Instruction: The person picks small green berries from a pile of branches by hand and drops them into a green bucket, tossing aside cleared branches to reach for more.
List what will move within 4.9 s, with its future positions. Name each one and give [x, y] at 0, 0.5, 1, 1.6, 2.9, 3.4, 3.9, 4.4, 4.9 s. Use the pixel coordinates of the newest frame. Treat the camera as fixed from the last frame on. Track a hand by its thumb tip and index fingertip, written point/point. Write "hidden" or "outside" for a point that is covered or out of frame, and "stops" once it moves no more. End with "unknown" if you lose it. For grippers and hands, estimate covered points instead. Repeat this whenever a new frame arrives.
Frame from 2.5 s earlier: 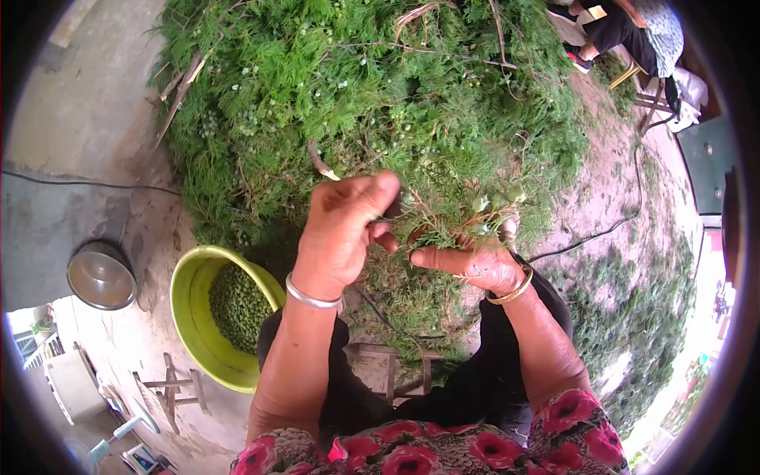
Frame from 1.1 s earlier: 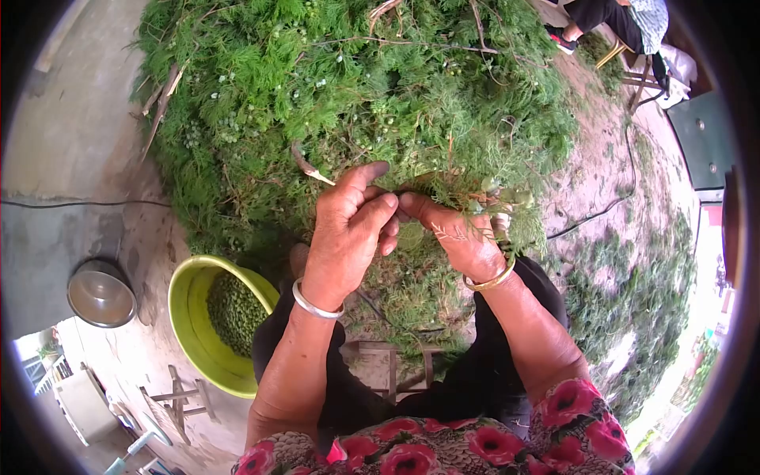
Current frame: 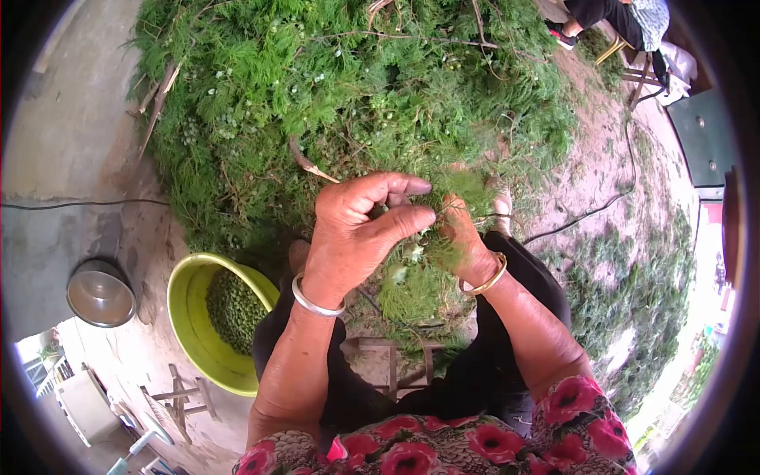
small green cypress sprig: [430, 237] [397, 198] [404, 214] [383, 197] hidden [411, 168] [408, 208] [397, 191] [390, 172]
left hand: [422, 211]/[420, 188] [383, 193]/[385, 188] [364, 172]/[368, 180] [366, 185]/[360, 174] unknown
right hand: [413, 230]/[414, 205] [411, 232]/[418, 230] [434, 221]/[429, 206] [417, 225]/[425, 222] unknown

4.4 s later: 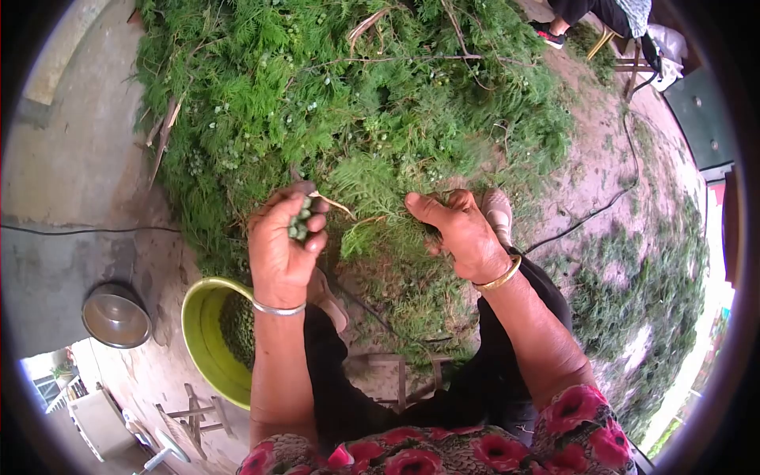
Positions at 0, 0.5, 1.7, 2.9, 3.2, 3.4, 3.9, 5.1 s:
small green cypress sprig: [374, 214] [365, 198] [457, 160] hidden hidden hidden hidden hidden
leafy cypress branch with berries: hidden hidden hidden [415, 148] [472, 160] [461, 151] [332, 164] [413, 192]
left hand: [300, 190]/[309, 190] [388, 216]/[375, 214] [387, 227]/[391, 210] [309, 281]/[292, 257] [441, 272]/[444, 253] [398, 211]/[406, 199] [331, 192]/[323, 185] [339, 188]/[341, 180]
right hand: [411, 193]/[429, 222] [410, 193]/[406, 217] [421, 185]/[423, 197] [426, 170]/[414, 174] [465, 160]/[440, 180] [471, 160]/[456, 177] [491, 151]/[509, 148] [415, 188]/[419, 191]

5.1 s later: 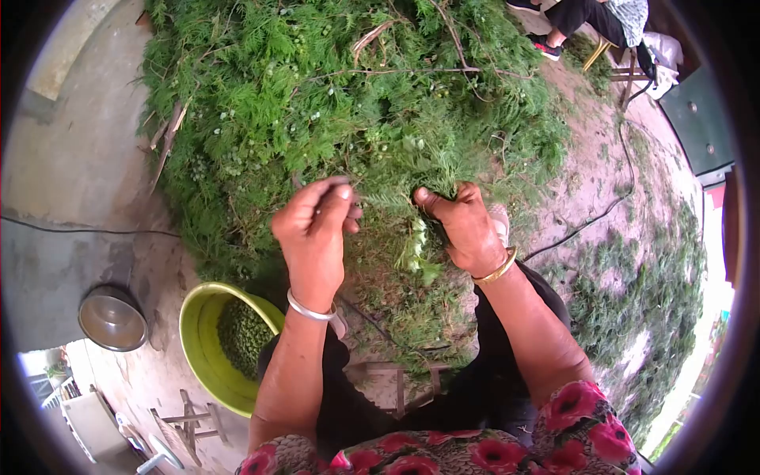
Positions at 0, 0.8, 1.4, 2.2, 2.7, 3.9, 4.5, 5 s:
leafy cypress branch with berries: [416, 196] [400, 219] [398, 236] [406, 225] [409, 216] [409, 218] [405, 208] [419, 190]
handful of small green berries: hidden [311, 206] [297, 204] [282, 202] [343, 212] hidden hidden hidden
left hand: [347, 191]/[349, 184] [298, 176]/[318, 172] [373, 207]/[372, 199] [264, 182]/[288, 186] [317, 180]/[346, 192] [388, 211]/[384, 205] [403, 234]/[397, 246] [376, 227]/[384, 220]
right hand: [418, 192]/[422, 195] [401, 227]/[421, 217] [398, 235]/[420, 239] [405, 217]/[432, 232] [397, 215]/[429, 228] [406, 221]/[410, 222] [411, 225]/[414, 225] [422, 207]/[444, 206]

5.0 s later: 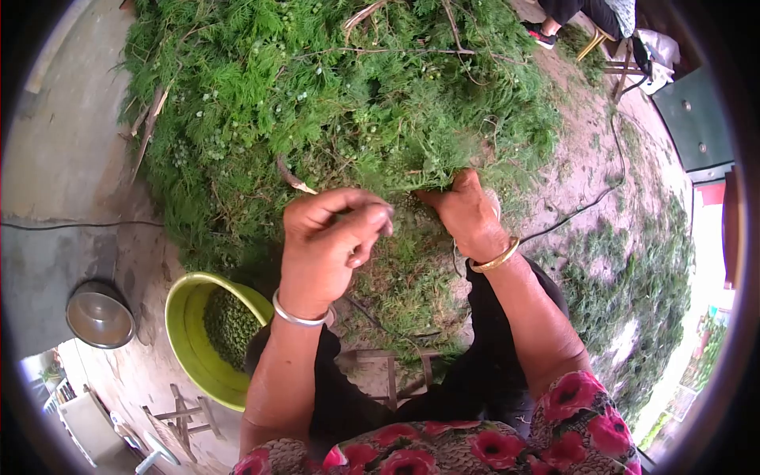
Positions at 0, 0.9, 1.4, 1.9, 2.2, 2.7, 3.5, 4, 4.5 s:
leafy cypress branch with berries: [416, 172] [410, 189] [419, 193] [426, 183] [398, 192] [424, 191] [433, 193] [431, 193] [430, 187]
handful of small green berries: hidden [362, 231] [342, 205] [351, 198] hidden hidden hidden hidden [387, 232]
left hand: [374, 211]/[383, 203] [377, 192]/[381, 190] [318, 164]/[345, 170] [333, 170]/[349, 174] [373, 194]/[373, 190] [389, 199]/[390, 194] [394, 202]/[396, 200] [419, 223]/[412, 202] [397, 213]/[398, 208]
right hand: [420, 190]/[442, 189] [423, 211]/[426, 199] [425, 178]/[426, 186] [400, 199]/[403, 180] [385, 212]/[384, 193] [406, 208]/[395, 186] [446, 163]/[427, 158] [425, 175]/[412, 181] [404, 197]/[403, 183]

